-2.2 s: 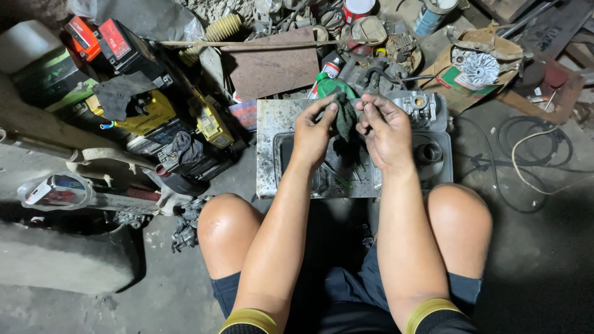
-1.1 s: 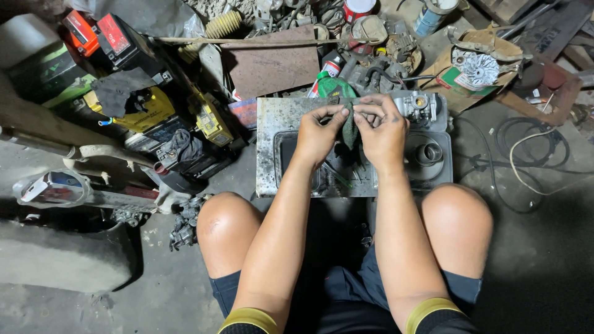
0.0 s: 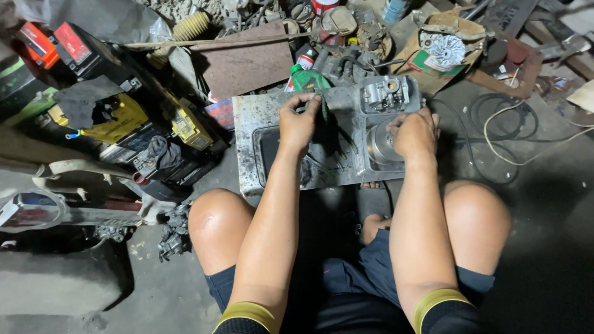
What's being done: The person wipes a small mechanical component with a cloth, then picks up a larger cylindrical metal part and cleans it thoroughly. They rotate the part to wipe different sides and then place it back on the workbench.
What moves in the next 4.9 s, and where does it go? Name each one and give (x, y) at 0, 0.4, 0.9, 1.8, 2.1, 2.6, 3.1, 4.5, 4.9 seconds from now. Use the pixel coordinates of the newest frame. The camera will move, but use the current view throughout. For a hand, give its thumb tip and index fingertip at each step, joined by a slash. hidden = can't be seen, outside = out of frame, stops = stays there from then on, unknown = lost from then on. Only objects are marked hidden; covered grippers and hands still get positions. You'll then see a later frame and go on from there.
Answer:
dark green cloth: (322, 125) (326, 126) (328, 129) (329, 129) (336, 123) stops
dark metal sleeve collar: (405, 133) (405, 133) (405, 133) (405, 133) (405, 133) (401, 132) (398, 131) (341, 152) (341, 152)
left hand: (316, 97)/(314, 96) (322, 100)/(320, 99) (328, 104)/(326, 105) (325, 125)/(324, 122) (330, 122)/(328, 111) (328, 119)/(325, 114) (328, 119)/(327, 115) (315, 119)/(313, 116) (319, 119)/(318, 116)
right hand: (393, 129)/(392, 126) (395, 129)/(396, 123) (343, 123)/(349, 100) (332, 117)/(333, 113) (341, 117)/(341, 106) (375, 109)/(381, 102) (397, 131)/(405, 123) (355, 123)/(362, 114) (371, 152)/(402, 114)

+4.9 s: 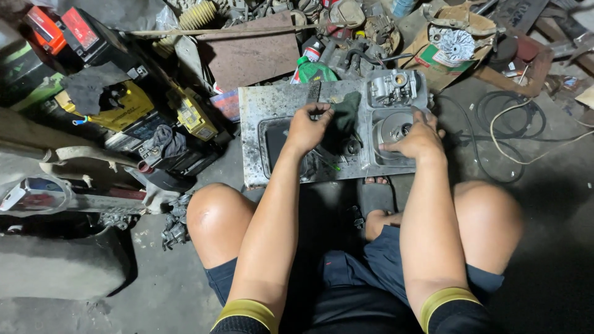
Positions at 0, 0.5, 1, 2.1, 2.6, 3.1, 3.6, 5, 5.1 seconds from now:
round silver pulley with hub: (397, 133) (396, 132) (394, 133) (393, 131) (392, 131) (398, 135) (400, 135) (380, 119) (370, 122)
left hand: (330, 112)/(328, 109) (332, 114)/(330, 112) (332, 117)/(329, 113) (335, 119)/(332, 115) (334, 120)/(331, 117) (333, 120)/(330, 117) (335, 120)/(332, 117) (334, 84)/(362, 104) (320, 92)/(361, 105)
right hand: (381, 147)/(414, 109) (382, 150)/(411, 115) (379, 151)/(411, 116) (378, 148)/(410, 115) (374, 145)/(412, 115) (407, 106)/(412, 127) (418, 107)/(406, 119) (392, 91)/(397, 94) (379, 95)/(380, 96)

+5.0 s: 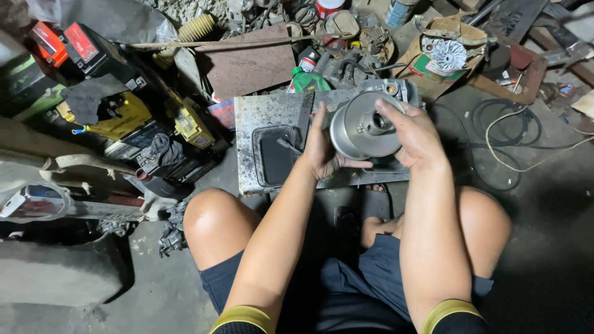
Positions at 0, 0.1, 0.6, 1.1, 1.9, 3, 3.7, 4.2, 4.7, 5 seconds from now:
round silver pulley with hub: (367, 126) (357, 129) (319, 139) (303, 138) stops
left hand: (323, 94)/(352, 112) (310, 101)/(351, 113) (277, 129)/(309, 122) (269, 125)/(295, 120) (257, 135)/(283, 117) stops
right hand: (380, 100)/(385, 103) (366, 104)/(369, 105) (310, 130)/(326, 94) (294, 176)/(288, 110) (284, 166)/(287, 108) (285, 169)/(290, 110) (285, 168)/(292, 109) (286, 173)/(289, 111) stops

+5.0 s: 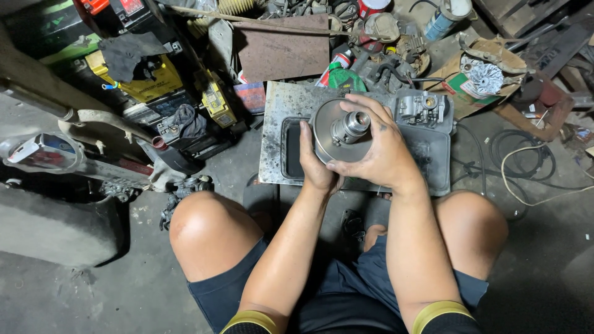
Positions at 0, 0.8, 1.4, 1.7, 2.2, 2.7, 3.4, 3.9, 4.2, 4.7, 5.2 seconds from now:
round silver pulley with hub: (343, 131) (345, 134) (342, 132) (339, 131) (331, 127) (328, 127) (328, 127) (327, 128) (327, 128) (333, 130) (339, 134)
small metal guide pin: hidden hidden (334, 141) (339, 140) (345, 134) (338, 134) (338, 135) (336, 135) (336, 136) hidden hidden
left hand: (295, 121)/(328, 108) (292, 114)/(331, 108) (295, 119)/(333, 109) (292, 118)/(326, 108) (282, 123)/(309, 104) (287, 129)/(303, 103) (296, 132)/(297, 105) (293, 134)/(297, 104) (294, 134)/(299, 103) (285, 130)/(308, 105) (292, 123)/(329, 110)
right hand: (326, 170)/(340, 105) (337, 171)/(354, 92) (338, 145)/(332, 141) (341, 141)/(342, 138) (346, 135)/(350, 138) (342, 133)/(345, 137) (343, 135)/(345, 139) (344, 136)/(345, 140) (340, 138)/(347, 135) (337, 141)/(360, 119) (338, 143)/(332, 137)

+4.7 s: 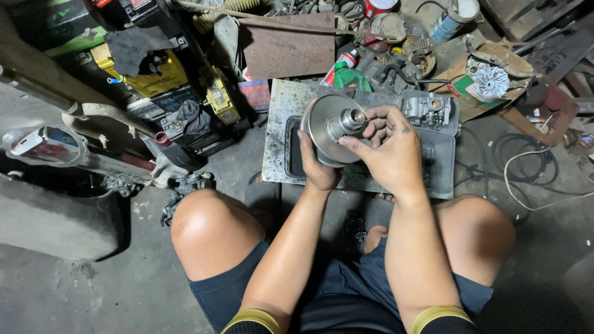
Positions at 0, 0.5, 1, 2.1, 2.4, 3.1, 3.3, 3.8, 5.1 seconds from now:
round silver pulley with hub: (338, 129) (345, 133) (344, 136) (365, 143) (358, 143) (339, 133) stops
left hand: (290, 128)/(313, 103) (296, 121)/(334, 109) (297, 120)/(334, 109) (338, 126)/(347, 103) (313, 124)/(347, 108) (286, 120)/(327, 108) (285, 123)/(322, 106) (293, 128)/(309, 101) (292, 126)/(310, 99)
right hand: (342, 141)/(365, 118) (344, 142)/(337, 136) (376, 119)/(371, 119) (408, 107)/(407, 104) (401, 106)/(402, 105) (377, 121)/(376, 119) (364, 131)/(367, 128) (358, 142)/(371, 139) (350, 139)/(380, 123)

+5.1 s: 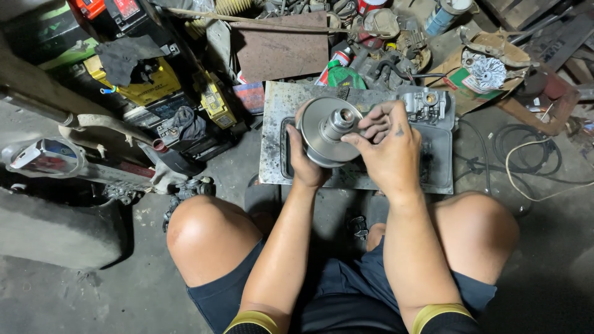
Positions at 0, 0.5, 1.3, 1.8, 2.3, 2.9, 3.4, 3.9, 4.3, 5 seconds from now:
round silver pulley with hub: (333, 131) (337, 137) (343, 140) (329, 138) (333, 143) (338, 141) (343, 141) (317, 133) (314, 135) (325, 137)
dark metal sleeve collar: hidden hidden hidden (373, 158) (373, 158) (373, 158) (373, 158) (373, 158) (373, 158) (386, 142)
left hand: (287, 127)/(303, 99) (284, 120)/(331, 101) (296, 118)/(334, 109) (280, 118)/(335, 105) (289, 120)/(330, 101) (295, 121)/(329, 103) (298, 119)/(336, 105) (272, 116)/(317, 100) (275, 118)/(314, 99) (284, 120)/(317, 107)
right hand: (345, 137)/(374, 120) (344, 139)/(362, 102) (358, 136)/(354, 118) (394, 111)/(385, 120) (325, 189)/(341, 106) (331, 181)/(345, 103) (330, 189)/(353, 98) (379, 125)/(385, 133) (396, 136)/(403, 129) (378, 152)/(381, 135)

